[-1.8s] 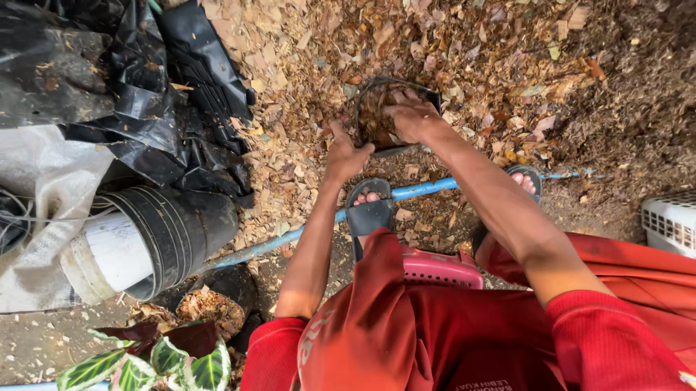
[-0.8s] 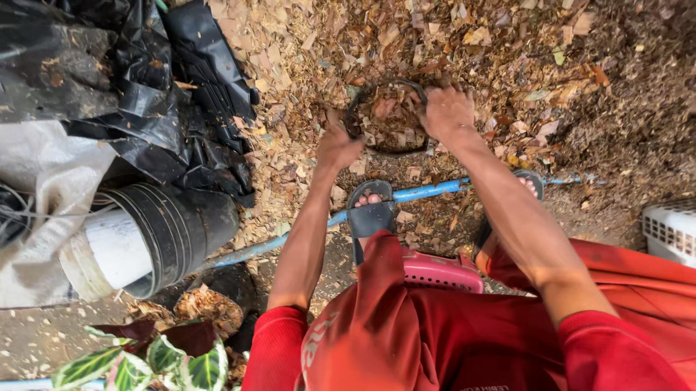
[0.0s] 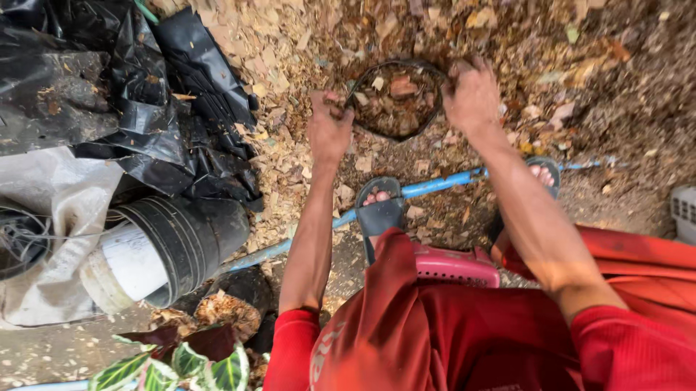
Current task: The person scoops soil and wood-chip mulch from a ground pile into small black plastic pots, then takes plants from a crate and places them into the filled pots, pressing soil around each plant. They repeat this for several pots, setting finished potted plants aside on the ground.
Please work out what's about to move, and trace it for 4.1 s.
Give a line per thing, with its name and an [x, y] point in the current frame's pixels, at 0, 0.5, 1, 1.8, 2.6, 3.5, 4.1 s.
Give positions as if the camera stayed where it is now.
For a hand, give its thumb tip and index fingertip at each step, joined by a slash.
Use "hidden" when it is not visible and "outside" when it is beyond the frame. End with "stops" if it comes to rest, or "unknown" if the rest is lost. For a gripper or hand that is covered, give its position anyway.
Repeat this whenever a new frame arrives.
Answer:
green and purple leafed plant: hidden hidden hidden outside outside [373, 48] [336, 23]
left hand: [348, 112]/[331, 97] [367, 136]/[341, 114] [458, 104]/[434, 45] [531, 204]/[523, 147] [546, 197]/[553, 168] [407, 78]/[396, 57] [380, 19]/outside
right hand: [450, 85]/[449, 71] [386, 123]/[385, 122] [687, 160]/outside outside outside [410, 100]/[408, 75] [434, 78]/[413, 44]

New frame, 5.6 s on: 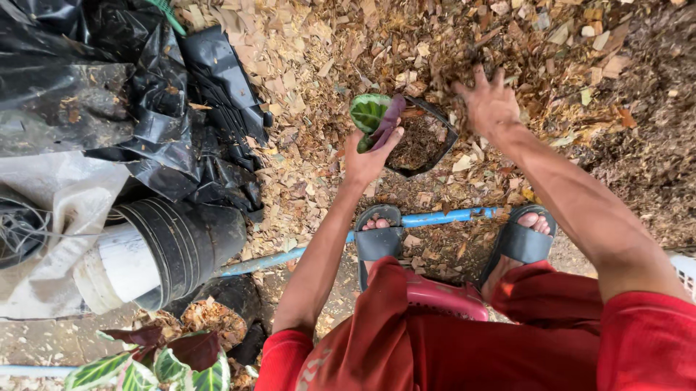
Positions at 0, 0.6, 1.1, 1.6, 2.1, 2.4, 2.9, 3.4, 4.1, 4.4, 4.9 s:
green and purple leafed plant: [377, 119] [367, 112] [373, 122] [383, 133] [394, 133] [394, 135] [423, 179] [416, 164] [402, 153] [402, 153] [416, 182]
left hand: [400, 133]/[392, 122] [389, 130]/[383, 119] [391, 140]/[385, 131] [398, 149]/[392, 140] [409, 151]/[394, 134] [406, 153]/[392, 140] [420, 170]/[409, 155] [408, 160]/[399, 133] [411, 172]/[388, 125] [418, 164]/[404, 128] [409, 168]/[413, 151]
right hand: [494, 100]/[457, 78] [443, 135]/[444, 102] [432, 205]/[424, 153] [428, 149]/[419, 137] [449, 171]/[474, 130] [466, 159]/[484, 119] [423, 156]/[413, 98] [423, 132]/[412, 110] [463, 148]/[484, 88] [471, 153]/[473, 120] [435, 139]/[433, 83]

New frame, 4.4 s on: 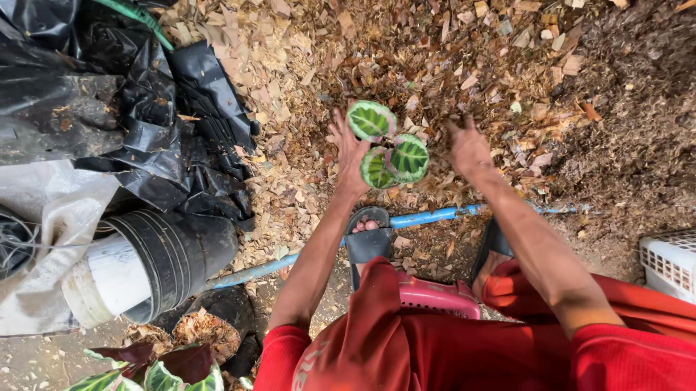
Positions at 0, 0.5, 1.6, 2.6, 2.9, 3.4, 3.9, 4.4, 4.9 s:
green and purple leafed plant: [385, 148] [398, 177] [386, 134] [384, 154] [384, 154] [393, 138] [388, 134] [374, 119] [367, 99]
left hand: [400, 162]/[384, 127] [392, 166]/[395, 149] [361, 146]/[373, 128] [374, 177]/[348, 155] [398, 162]/[360, 124] [400, 154]/[369, 131] [403, 152]/[369, 126] [396, 139]/[380, 120] [379, 121]/[376, 92]
right hand: [450, 151]/[450, 120] [413, 136]/[408, 84] [405, 169]/[419, 153] [539, 97]/[576, 68] [528, 109]/[572, 64] [454, 173]/[446, 138] [418, 176]/[451, 135] [437, 156]/[455, 117] [410, 183]/[409, 146]

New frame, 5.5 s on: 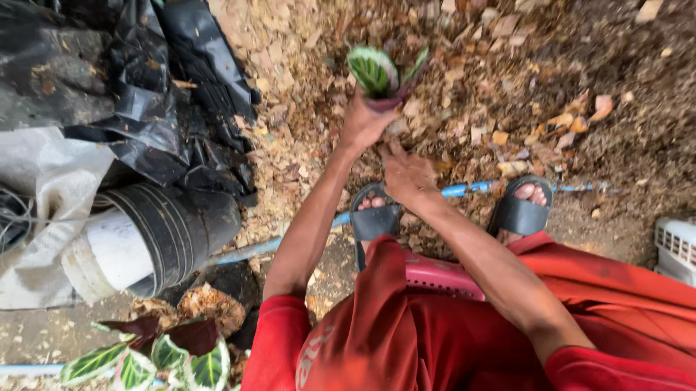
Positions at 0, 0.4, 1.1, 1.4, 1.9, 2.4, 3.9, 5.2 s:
black plastic bag pot: [394, 113] [394, 113] [394, 113] [394, 113] [394, 113] [394, 113] [393, 102] [392, 133]
green and purple leafed plant: [386, 78] [394, 99] [392, 111] [392, 111] [403, 122] [394, 97] [396, 102] [380, 196]
left hand: [403, 111]/[392, 85] [399, 117]/[385, 94] [386, 137]/[373, 114] [399, 137]/[375, 98] [398, 125]/[385, 102] [387, 108]/[365, 90] [364, 95]/[364, 79] [375, 145]/[402, 130]
right hand: [399, 169]/[388, 147] [447, 125]/[440, 122] [436, 137]/[441, 99] [444, 101]/[436, 59] [406, 114]/[396, 86] [430, 123]/[435, 107] [415, 95]/[422, 63] [407, 156]/[411, 126]

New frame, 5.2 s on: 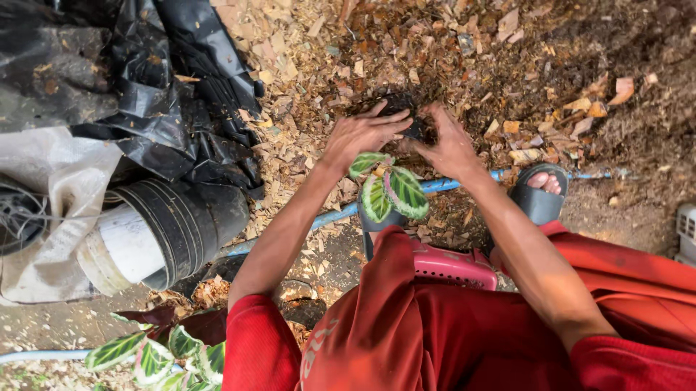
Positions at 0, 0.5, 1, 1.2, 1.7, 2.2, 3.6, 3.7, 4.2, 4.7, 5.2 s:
green and purple leafed plant: [387, 187] [387, 157] [397, 91] [401, 99] [400, 101] [395, 100] [409, 96] [408, 107] [407, 147] [403, 112] [400, 107]
left hand: [381, 135]/[408, 118] [364, 111]/[368, 87] [367, 129]/[364, 133] [380, 138]/[359, 139] [375, 146]/[379, 157] [403, 148]/[408, 148] [407, 135]/[403, 81] [402, 144]/[404, 92] [392, 131]/[396, 122] [390, 130]/[379, 89] [397, 126]/[359, 83]
right hand: [414, 145]/[418, 114] [424, 117]/[427, 100] [441, 116]/[436, 106] [438, 125]/[444, 94] [397, 174]/[393, 153] [451, 157]/[428, 139] [455, 127]/[469, 78] [455, 103]/[473, 49] [433, 110]/[413, 75] [420, 110]/[426, 84] [404, 154]/[411, 142]

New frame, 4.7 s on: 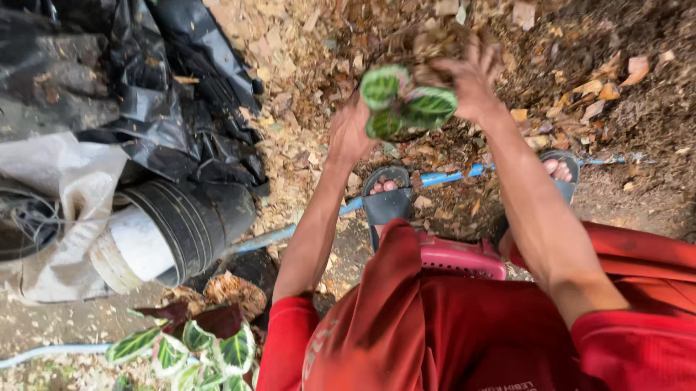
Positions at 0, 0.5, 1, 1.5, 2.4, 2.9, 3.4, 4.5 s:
green and purple leafed plant: [402, 102] [399, 97] [397, 94] [389, 94] [382, 65] [387, 92] [389, 92] [415, 91]
left hand: [390, 121]/[377, 80] [397, 116]/[355, 74] [357, 109]/[351, 115] [390, 132]/[351, 113] [411, 88]/[330, 44] [388, 126]/[330, 80] [377, 119]/[334, 83] [417, 119]/[402, 76]
right hand: [421, 98]/[427, 72] [406, 145]/[413, 132] [447, 91]/[462, 82] [437, 140]/[444, 105] [418, 162]/[424, 117] [447, 124]/[431, 96] [449, 129]/[455, 129] [452, 79]/[444, 42]

